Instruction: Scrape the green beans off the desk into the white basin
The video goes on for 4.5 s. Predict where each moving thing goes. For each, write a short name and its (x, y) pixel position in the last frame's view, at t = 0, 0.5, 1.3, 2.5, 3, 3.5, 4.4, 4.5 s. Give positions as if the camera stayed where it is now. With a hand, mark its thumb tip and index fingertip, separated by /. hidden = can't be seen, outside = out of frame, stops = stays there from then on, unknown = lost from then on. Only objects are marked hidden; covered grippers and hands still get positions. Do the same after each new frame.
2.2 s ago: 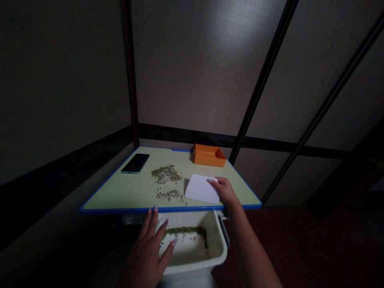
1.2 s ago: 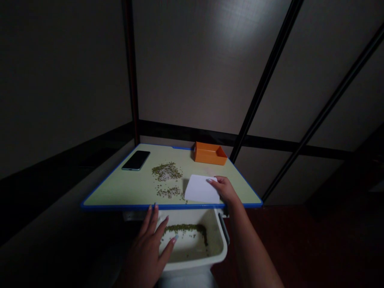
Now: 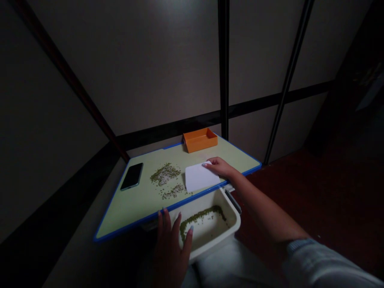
white paper card: (200, 176) (197, 176) (200, 175) (194, 179) stops
right hand: (203, 165)/(208, 170) (199, 166)/(205, 168) (203, 163)/(206, 164) (197, 169)/(195, 165) (194, 169)/(195, 163) (193, 171)/(195, 164) stops

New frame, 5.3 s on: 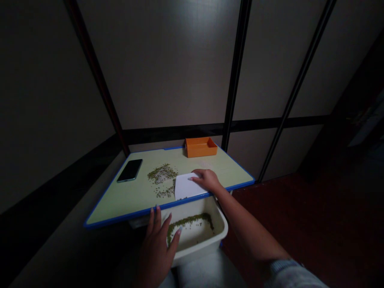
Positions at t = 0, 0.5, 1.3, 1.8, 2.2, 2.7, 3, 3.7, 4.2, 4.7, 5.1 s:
white paper card: (189, 186) (189, 186) (191, 186) (190, 186) (190, 187) (190, 186) (190, 188) (200, 172) (196, 173) (201, 179) (201, 179)
right hand: (191, 178)/(192, 174) (191, 178)/(191, 174) (191, 178)/(192, 173) (191, 178)/(192, 174) (191, 179)/(191, 173) (191, 178)/(193, 175) (192, 179)/(194, 177) (206, 165)/(211, 171) (202, 164)/(207, 169) (209, 169)/(209, 170) (209, 170)/(208, 171)

